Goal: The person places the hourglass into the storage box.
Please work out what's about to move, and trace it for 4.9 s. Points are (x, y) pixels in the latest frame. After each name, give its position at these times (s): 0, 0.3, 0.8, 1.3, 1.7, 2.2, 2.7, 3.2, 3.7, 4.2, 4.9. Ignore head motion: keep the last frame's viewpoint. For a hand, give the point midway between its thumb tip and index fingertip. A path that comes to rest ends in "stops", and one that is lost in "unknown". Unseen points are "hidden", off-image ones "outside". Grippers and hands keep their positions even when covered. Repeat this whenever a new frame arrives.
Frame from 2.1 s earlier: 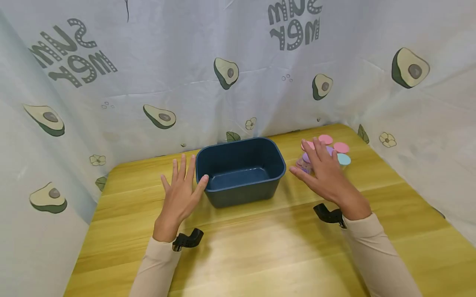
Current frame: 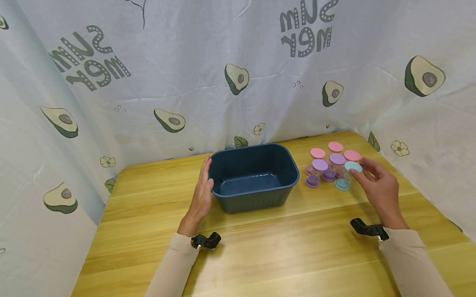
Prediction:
light blue hourglass: (347, 176) (347, 176) (347, 175) (348, 176) (349, 177) (350, 174) (348, 166) (345, 161) (328, 155) (305, 150) (271, 155)
right hand: (368, 166) (365, 169) (364, 169) (363, 170) (365, 170) (365, 168) (363, 160) (359, 151) (345, 143) (319, 137) (282, 141)

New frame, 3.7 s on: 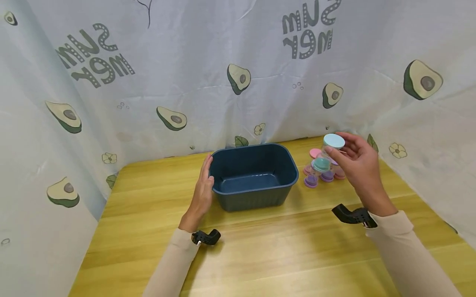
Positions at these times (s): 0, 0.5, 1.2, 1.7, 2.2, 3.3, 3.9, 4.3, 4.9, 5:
light blue hourglass: (327, 153) (305, 148) (272, 153) (249, 162) (234, 167) (231, 177) (232, 182) (233, 185) stops
right hand: (344, 144) (319, 137) (282, 141) (257, 151) (240, 157) (235, 171) (236, 178) (238, 182) stops

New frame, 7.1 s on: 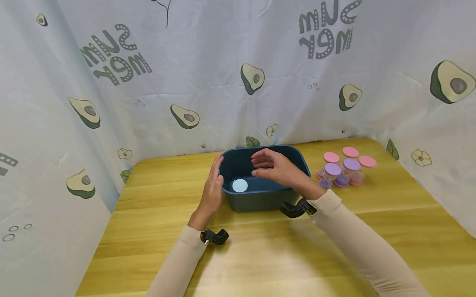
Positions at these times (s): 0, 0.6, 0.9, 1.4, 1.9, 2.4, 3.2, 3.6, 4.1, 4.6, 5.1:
right hand: (262, 166) (282, 162) (295, 159) (310, 157) (325, 156) (340, 159) (347, 165) (345, 170) (343, 173) stops

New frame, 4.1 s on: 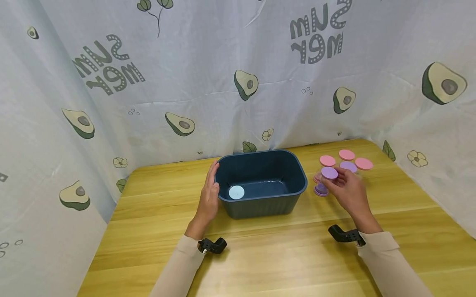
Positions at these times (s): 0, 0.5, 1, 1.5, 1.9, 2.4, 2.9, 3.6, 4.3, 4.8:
purple hourglass: (325, 181) (326, 181) (324, 181) (323, 179) (321, 177) (317, 175) (314, 171) (311, 162) (303, 157) (286, 157)
right hand: (338, 175) (337, 177) (337, 177) (338, 174) (338, 172) (335, 168) (335, 163) (332, 153) (327, 148) (312, 148)

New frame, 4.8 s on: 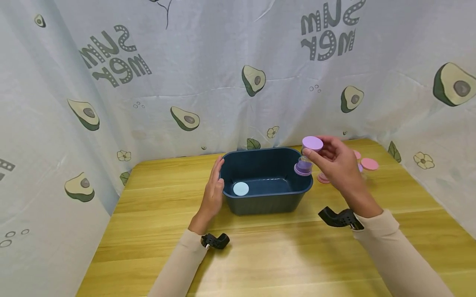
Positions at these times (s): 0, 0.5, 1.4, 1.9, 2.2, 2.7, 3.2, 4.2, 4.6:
purple hourglass: (307, 156) (294, 159) (274, 166) (265, 176) (264, 179) (262, 183) (263, 185) (263, 188) (263, 189)
right hand: (320, 147) (305, 149) (283, 158) (273, 171) (271, 174) (270, 179) (270, 184) (271, 188) (272, 188)

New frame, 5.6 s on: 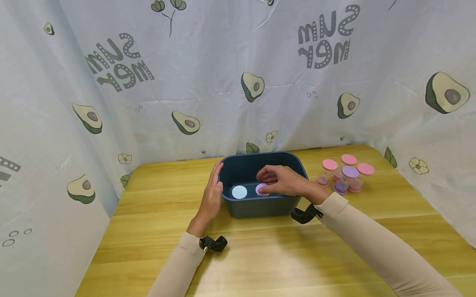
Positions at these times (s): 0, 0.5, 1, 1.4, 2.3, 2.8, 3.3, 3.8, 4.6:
right hand: (268, 185) (274, 177) (293, 170) (309, 166) (350, 163) (366, 163) (374, 167) (372, 169) (368, 171)

